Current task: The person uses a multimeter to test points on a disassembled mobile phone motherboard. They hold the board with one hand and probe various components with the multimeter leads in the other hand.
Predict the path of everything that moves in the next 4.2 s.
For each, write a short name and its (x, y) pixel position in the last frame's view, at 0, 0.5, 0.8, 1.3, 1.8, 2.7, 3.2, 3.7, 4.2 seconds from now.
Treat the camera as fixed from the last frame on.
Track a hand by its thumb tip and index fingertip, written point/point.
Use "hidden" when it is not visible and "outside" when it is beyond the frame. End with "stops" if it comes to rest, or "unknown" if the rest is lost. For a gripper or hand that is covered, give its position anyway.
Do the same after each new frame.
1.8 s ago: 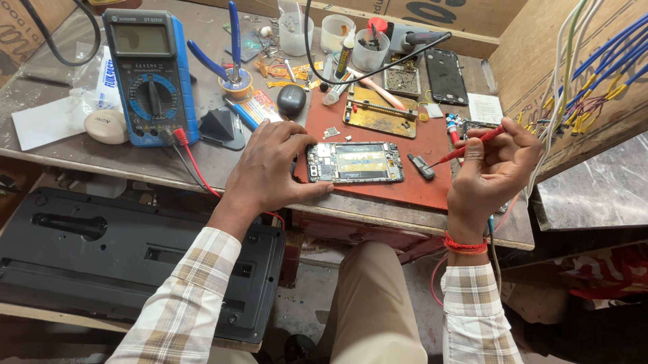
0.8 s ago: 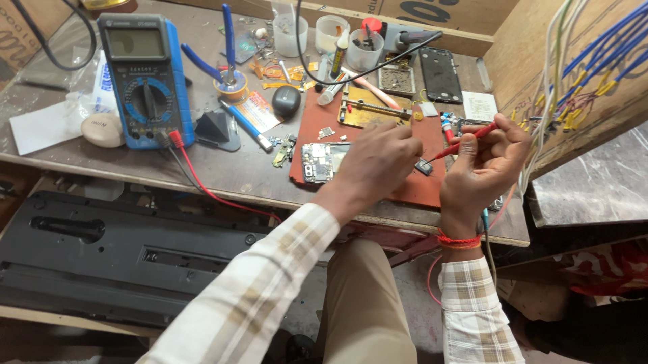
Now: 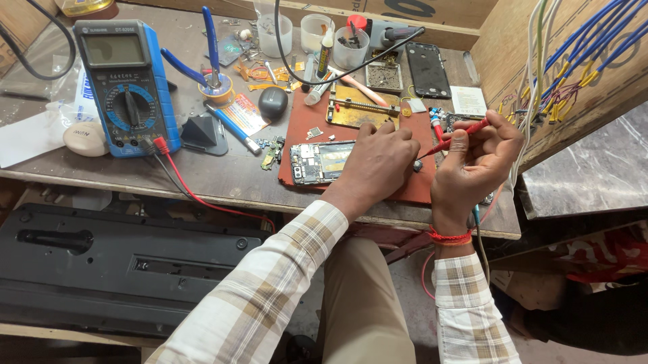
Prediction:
red precision screwdriver: (456, 140) (458, 136) (444, 134) (405, 156) (403, 155) (405, 155) (407, 155) (446, 140) (446, 132)
left hand: (406, 157)/(407, 157) (380, 152)/(377, 147) (332, 149)/(334, 151) (339, 157)/(341, 157) stops
right hand: (461, 129)/(486, 119) (464, 125)/(490, 118) (450, 125)/(481, 121) (419, 153)/(445, 143) (420, 154)/(446, 144) (423, 154)/(449, 147) (425, 154)/(450, 148) (464, 136)/(493, 129) (456, 120)/(485, 113)

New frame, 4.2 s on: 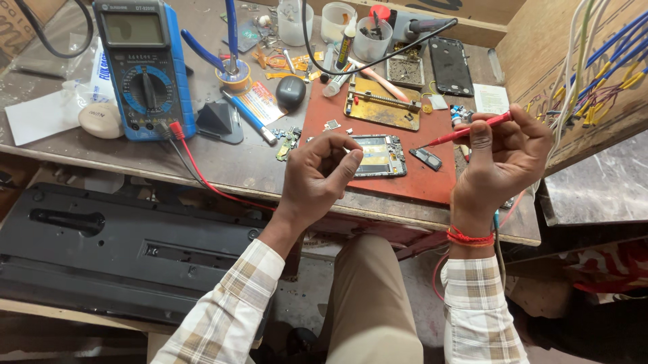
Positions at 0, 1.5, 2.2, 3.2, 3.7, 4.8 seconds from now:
red precision screwdriver: (467, 131) (431, 132) (425, 127) stops
left hand: (357, 154)/(357, 153) (337, 182)/(315, 106) stops
right hand: (478, 119)/(509, 114) (430, 133)/(451, 112) (425, 114)/(444, 103) (431, 114)/(451, 110) (421, 112)/(438, 95) (423, 119)/(445, 104)

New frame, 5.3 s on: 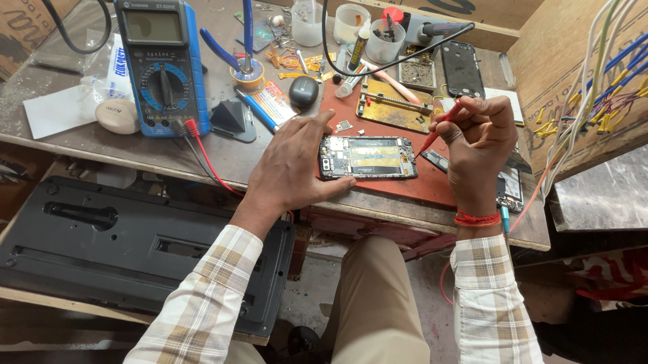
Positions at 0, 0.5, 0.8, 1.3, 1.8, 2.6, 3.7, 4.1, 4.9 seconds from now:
red precision screwdriver: (439, 128) (439, 129) (440, 131) (442, 129) (438, 130) (439, 128) (440, 124) (464, 122) (455, 125)
left hand: (349, 184)/(330, 109) (348, 184)/(329, 109) (350, 183)/(331, 109) (349, 184)/(330, 109) (349, 183)/(330, 108) (350, 184)/(330, 109) (348, 182)/(331, 109) (336, 136)/(329, 111) (332, 120)/(330, 118)
right hand: (437, 119)/(464, 106) (440, 120)/(463, 110) (443, 119)/(466, 114) (436, 118)/(469, 108) (438, 118)/(458, 103) (440, 118)/(460, 106) (438, 115)/(461, 97) (471, 108)/(496, 99) (460, 111)/(482, 104)

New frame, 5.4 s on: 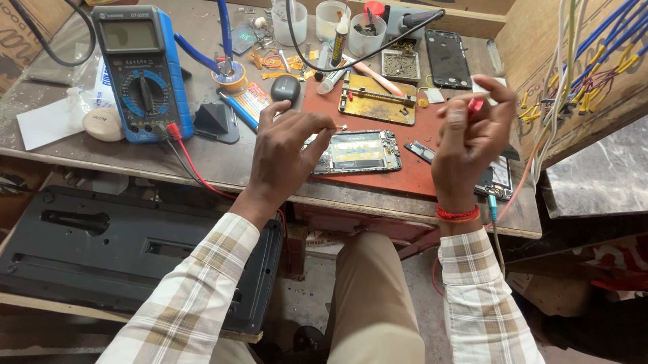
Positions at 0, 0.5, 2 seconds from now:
red precision screwdriver: (472, 109) (397, 158) (432, 157)
small silver metal bracket: (336, 128) (353, 148) (418, 133)
left hand: (329, 130)/(326, 127) (345, 157)/(345, 154) (344, 151)/(341, 137)
right hand: (455, 99)/(469, 84) (364, 157)/(370, 135) (421, 146)/(421, 124)

